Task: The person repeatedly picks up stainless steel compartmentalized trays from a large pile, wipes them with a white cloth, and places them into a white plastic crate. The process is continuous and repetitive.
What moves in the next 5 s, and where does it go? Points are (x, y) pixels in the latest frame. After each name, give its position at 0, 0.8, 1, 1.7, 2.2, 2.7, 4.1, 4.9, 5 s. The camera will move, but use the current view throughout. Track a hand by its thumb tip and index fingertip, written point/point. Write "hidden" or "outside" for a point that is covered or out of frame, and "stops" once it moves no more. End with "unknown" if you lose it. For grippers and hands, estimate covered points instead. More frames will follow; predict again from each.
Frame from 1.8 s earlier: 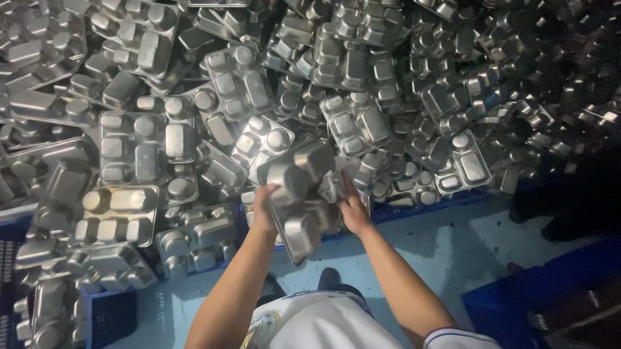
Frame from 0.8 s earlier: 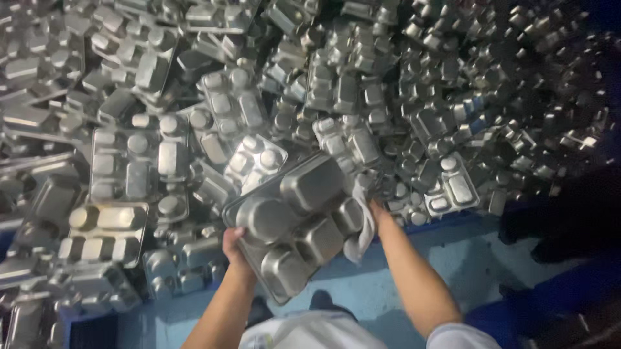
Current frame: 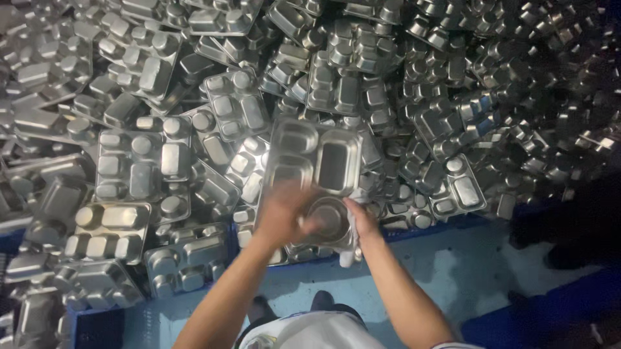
white cloth: (353, 233) (331, 192) (328, 173) (305, 241) (309, 218) (319, 184) (170, 293) outside outside
steel compartment tray: (310, 186) (315, 205) (325, 219) (320, 196) (291, 164) (275, 163) outside outside outside
left hand: (320, 220)/(315, 183) (291, 226)/(295, 187) (302, 232)/(305, 193) (302, 227)/(298, 190) (288, 204)/(265, 165) (273, 214)/(261, 178) outside outside outside
right hand: (349, 199)/(346, 195) (325, 195)/(328, 184) (313, 198)/(317, 175) (313, 210)/(307, 204) (302, 246)/(299, 237) (299, 200)/(311, 177) (163, 313)/(161, 307) outside outside

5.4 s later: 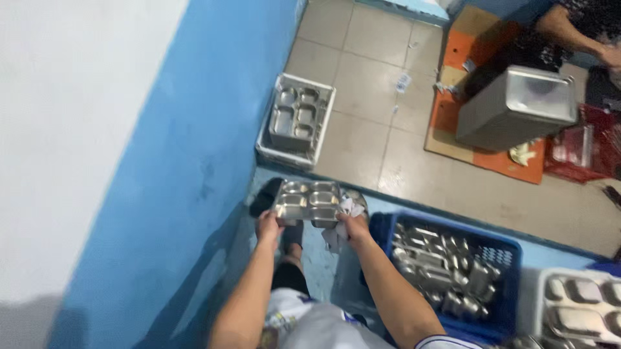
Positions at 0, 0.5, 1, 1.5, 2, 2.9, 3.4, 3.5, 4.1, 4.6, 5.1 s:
white cloth: (346, 213) (324, 168) (329, 192) (317, 181) (294, 124) (347, 194) outside outside outside outside outside
steel compartment tray: (309, 203) (293, 87) (293, 87) (293, 87) (288, 75) (295, 112) hidden hidden hidden hidden hidden
left hand: (275, 208)/(276, 206) (261, 168)/(241, 158) (310, 189)/(299, 174) (291, 174)/(279, 162) (284, 130)/(269, 108) (341, 197)/(347, 190) (412, 346)/(420, 344) outside outside outside outside
right hand: (338, 216)/(341, 206) (317, 168)/(321, 167) (323, 193)/(325, 188) (316, 173)/(323, 169) (290, 130)/(302, 116) (353, 200)/(354, 189) outside outside outside outside outside

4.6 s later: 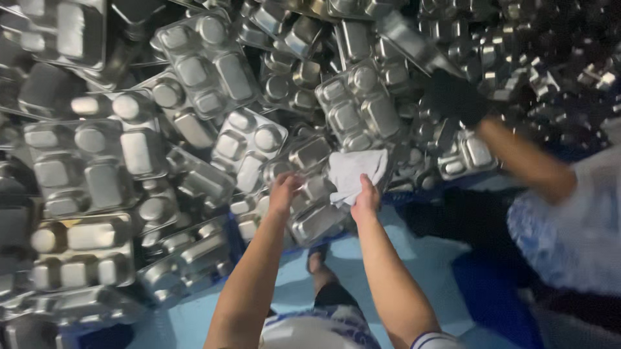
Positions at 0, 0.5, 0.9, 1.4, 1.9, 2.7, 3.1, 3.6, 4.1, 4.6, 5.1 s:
white cloth: (356, 173) (376, 150) (381, 145) (354, 145) (286, 110) (198, 190) (226, 217) (243, 246) (256, 232) (295, 179) (285, 150)
steel compartment tray: (359, 105) (348, 117) (342, 117) (305, 135) (250, 154) (147, 211) (183, 220) (152, 233) (150, 238) (198, 252) (252, 253)
left hand: (293, 177)/(295, 172) (322, 145)/(324, 144) (312, 152)/(316, 150) (255, 153)/(266, 147) (202, 144)/(214, 152) (158, 245)/(166, 187) (178, 220)/(182, 188) (122, 225)/(169, 204) (105, 238)/(149, 204) (144, 226)/(167, 213) (219, 339)/(235, 237)
right hand: (365, 177)/(361, 173) (382, 141)/(394, 132) (382, 126)/(382, 126) (350, 124)/(346, 124) (306, 108)/(302, 108) (198, 222)/(212, 177) (213, 252)/(218, 224) (224, 244)/(231, 230) (253, 232)/(264, 215) (290, 203)/(300, 194) (283, 168)/(295, 143)

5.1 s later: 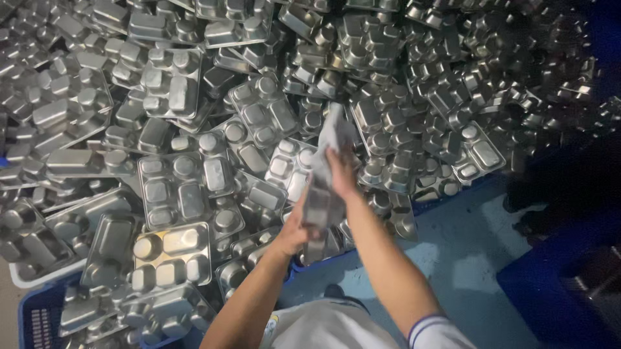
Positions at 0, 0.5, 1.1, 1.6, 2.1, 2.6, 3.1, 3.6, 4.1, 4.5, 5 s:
white cloth: (332, 143) (327, 191) (359, 172) (334, 183) (339, 203) (386, 173) (305, 182) (271, 238) (270, 188) (348, 215) (318, 227)
steel compartment tray: (325, 189) (291, 180) (303, 187) (279, 172) (307, 177) (264, 177) (294, 191) (258, 194) (275, 215) (271, 206) (247, 227)
left hand: (314, 233)/(313, 181) (312, 247)/(320, 191) (267, 205)/(281, 196) (265, 196)/(267, 175) (285, 214)/(287, 180) (222, 207)/(241, 189) (262, 196)/(278, 195) (236, 201)/(245, 188) (279, 239)/(270, 202) (253, 221)/(255, 201) (206, 276)/(199, 259)
right hand: (333, 151)/(336, 143) (324, 187)/(316, 189) (347, 176)/(356, 163) (319, 210)/(318, 195) (316, 226)/(317, 222) (400, 147)/(399, 137) (283, 231)/(277, 208) (248, 272)/(254, 247) (257, 198)/(268, 193) (335, 203)/(340, 200) (299, 223)/(299, 221)

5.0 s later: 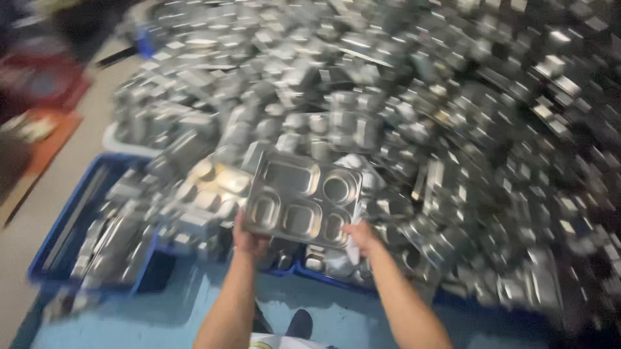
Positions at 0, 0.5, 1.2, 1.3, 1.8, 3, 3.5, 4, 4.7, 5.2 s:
white cloth: (354, 242) (238, 261) (198, 303) (186, 293) (86, 300) (8, 330) outside outside (245, 272) (320, 248)
steel compartment tray: (305, 199) (189, 270) outside outside outside outside outside outside hidden hidden
left hand: (254, 211)/(255, 196) (187, 303)/(161, 320) outside outside outside outside outside outside (246, 264)/(243, 263) (325, 240)/(330, 240)
right hand: (342, 227)/(342, 227) (214, 264)/(218, 251) (160, 321)/(158, 311) (165, 312)/(167, 298) (100, 320)/(78, 312) (8, 341)/(12, 339) outside/(4, 344) (7, 304)/(6, 298) (234, 275)/(231, 271) (324, 250)/(323, 246)

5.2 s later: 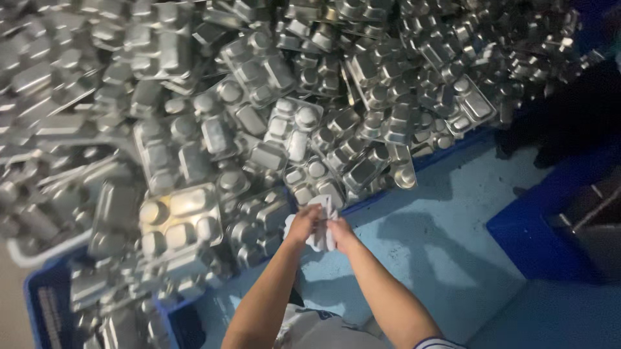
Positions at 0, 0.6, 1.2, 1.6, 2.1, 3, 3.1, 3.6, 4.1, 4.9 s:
white cloth: (316, 221) (382, 146) (389, 123) (384, 117) (348, 92) (304, 84) (313, 61) (329, 97) (332, 46) (362, 99)
steel compartment tray: (380, 80) (380, 80) (360, 95) (354, 89) (325, 69) (314, 99) (316, 100) (306, 104) (319, 102) (308, 94)
left hand: (316, 211)/(319, 207) (341, 140)/(343, 141) (348, 120)/(344, 127) (333, 116)/(341, 120) (303, 114)/(313, 112) (296, 134)/(301, 138) (295, 138)/(302, 145) (278, 141)/(294, 153) (287, 137)/(299, 147) (284, 123)/(280, 127)
right hand: (322, 220)/(317, 216) (385, 146)/(386, 143) (389, 118)/(387, 125) (383, 114)/(382, 122) (346, 118)/(340, 104) (284, 116)/(286, 75) (288, 78)/(296, 43) (326, 116)/(324, 102) (321, 86)/(322, 74) (359, 95)/(344, 97)

